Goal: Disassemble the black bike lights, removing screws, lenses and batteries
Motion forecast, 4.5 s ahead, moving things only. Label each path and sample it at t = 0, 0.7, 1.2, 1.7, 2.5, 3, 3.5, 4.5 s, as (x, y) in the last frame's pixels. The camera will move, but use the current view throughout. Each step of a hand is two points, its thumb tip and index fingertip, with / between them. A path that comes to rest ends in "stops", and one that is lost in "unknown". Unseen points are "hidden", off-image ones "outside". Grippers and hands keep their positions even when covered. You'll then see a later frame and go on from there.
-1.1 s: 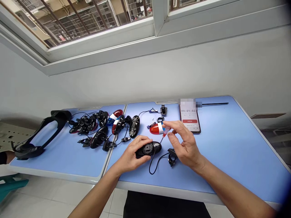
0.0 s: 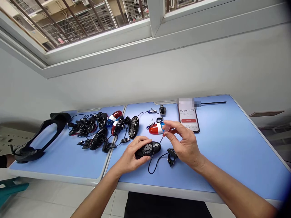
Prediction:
right hand: (167, 131)/(162, 123) (168, 130)/(163, 120) (165, 132)/(162, 124) (167, 130)/(163, 120) (169, 129)/(167, 118) (168, 131)/(163, 121) (161, 136)/(159, 128) (166, 131)/(162, 121)

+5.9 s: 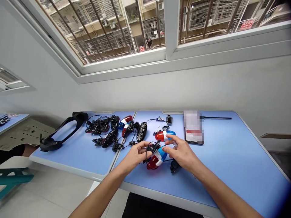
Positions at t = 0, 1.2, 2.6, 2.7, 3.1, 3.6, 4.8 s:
red-handled screwdriver: hidden (193, 160) hidden hidden hidden hidden (177, 175)
black bike light base with wired switch: (153, 149) (153, 146) (145, 155) (146, 157) (145, 154) (146, 155) (148, 156)
red, white and blue lens cover: (157, 159) (160, 157) (159, 125) stops
left hand: (154, 152)/(154, 146) (152, 150)/(154, 140) (145, 146)/(152, 151) (147, 147)/(153, 147) (144, 145)/(151, 143) (145, 147)/(151, 147) (144, 171)/(146, 150)
right hand: (163, 147)/(164, 136) (158, 151)/(161, 153) (159, 126)/(162, 126) (160, 127)/(163, 125) (162, 142)/(164, 139) (160, 133)/(166, 132) (182, 171)/(172, 175)

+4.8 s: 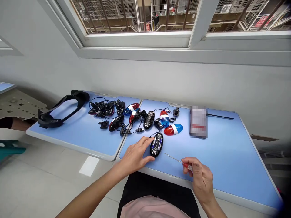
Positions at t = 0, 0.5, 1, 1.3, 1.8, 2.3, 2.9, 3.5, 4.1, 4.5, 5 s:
red-handled screwdriver: (181, 162) (174, 164) (173, 163) (171, 164) (169, 163) (170, 162) (168, 168) (169, 163) (169, 162) (167, 163) (171, 164)
left hand: (152, 156)/(155, 139) (163, 166)/(169, 138) (163, 159)/(168, 138) (161, 158)/(168, 139) (160, 157)/(169, 139) (160, 157)/(168, 139) (159, 156)/(169, 139) (160, 156)/(168, 138) (161, 157)/(168, 137) (162, 156)/(168, 137) (163, 165)/(166, 134)
right hand: (193, 161)/(180, 163) (182, 161)/(174, 163) (182, 159)/(174, 163) (176, 162)/(171, 164) (175, 159)/(169, 162) (177, 164)/(170, 162) (174, 165)/(166, 166) (178, 166)/(169, 162) (176, 167)/(167, 162) (174, 169)/(167, 161) (177, 171)/(171, 161)

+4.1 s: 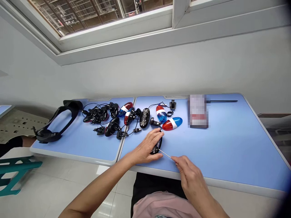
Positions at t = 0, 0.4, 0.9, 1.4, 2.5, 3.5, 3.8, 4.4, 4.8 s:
red-handled screwdriver: (171, 158) (169, 159) (174, 159) (163, 138) (168, 135) (161, 132) (164, 135) (161, 129) (161, 132)
black bike light base with wired switch: (156, 144) (156, 144) (157, 144) (157, 141) (155, 140) (155, 142) (157, 139) (152, 137) (151, 137)
left hand: (162, 154)/(165, 134) (163, 153)/(165, 133) (164, 164)/(163, 130) (166, 154)/(158, 128) (165, 155)/(155, 127) (165, 148)/(154, 127) (164, 150)/(153, 130) (157, 148)/(145, 125) (156, 148)/(145, 125)
right hand: (179, 164)/(169, 159) (176, 166)/(168, 159) (179, 167)/(173, 157) (160, 143)/(163, 143) (163, 137)/(164, 132) (156, 134)/(157, 134) (156, 135)/(160, 133) (154, 130)/(160, 134) (152, 133)/(158, 133)

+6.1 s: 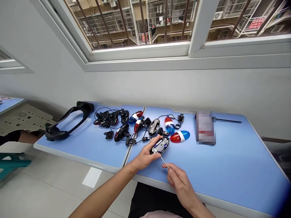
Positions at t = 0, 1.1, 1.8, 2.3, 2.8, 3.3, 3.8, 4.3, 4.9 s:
red-handled screwdriver: (167, 166) (162, 158) (164, 160) (174, 155) (171, 148) (159, 157) (161, 161) (164, 160) (160, 154)
black bike light base with wired switch: (160, 146) (154, 142) (154, 143) (154, 144) (151, 146) (150, 153) (148, 160) (148, 151) (147, 151)
blue and silver battery: (161, 148) (157, 143) (156, 144) (162, 144) (166, 143) stops
blue and silver battery: (158, 144) (152, 141) (152, 142) (152, 142) (151, 143) (152, 152) (151, 159) (150, 150) (149, 151)
left hand: (162, 154)/(161, 135) (156, 146)/(153, 133) (153, 146)/(153, 134) (156, 150)/(153, 134) (149, 149)/(147, 132) (149, 144)/(149, 132) (155, 164)/(152, 145) (143, 150)/(150, 143) (152, 159)/(150, 141)
right hand: (167, 166)/(161, 168) (162, 164)/(158, 159) (166, 162)/(160, 164) (176, 158)/(170, 160) (171, 149)/(166, 145) (159, 158)/(155, 159) (163, 162)/(158, 165) (172, 166)/(163, 160) (168, 159)/(160, 153)

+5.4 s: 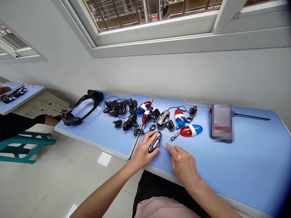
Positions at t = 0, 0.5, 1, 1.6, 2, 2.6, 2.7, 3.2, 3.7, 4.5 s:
red-handled screwdriver: (166, 146) (167, 144) (170, 148) (174, 146) (185, 140) (190, 139) (190, 138) (195, 138) (194, 138) (208, 131)
black bike light base with wired switch: (155, 142) (155, 143) (156, 143) (163, 142) (160, 140) (175, 133) (176, 132) (177, 130) stops
blue and silver battery: (156, 143) (157, 144) (161, 145) (169, 144) (181, 140) hidden hidden hidden hidden (193, 141)
black bike light with red and blue lens: (147, 115) (147, 115) (147, 115) (147, 115) (147, 115) (147, 115) (147, 115) (147, 115) (148, 115) (134, 125)
left hand: (157, 148)/(159, 133) (158, 149)/(160, 134) (160, 147)/(163, 135) (165, 147)/(167, 133) (161, 151)/(157, 133) (173, 145)/(174, 130) (174, 144)/(176, 129) (167, 141)/(174, 133) (153, 117)/(156, 107) (128, 127)/(128, 112)
right hand: (174, 152)/(165, 144) (174, 150)/(165, 144) (173, 148)/(166, 143) (173, 146)/(170, 145) (185, 142)/(184, 139) (188, 139)/(187, 136) (190, 138)/(188, 136) (193, 137)/(189, 134) (193, 138)/(188, 135) (204, 130)/(197, 130)

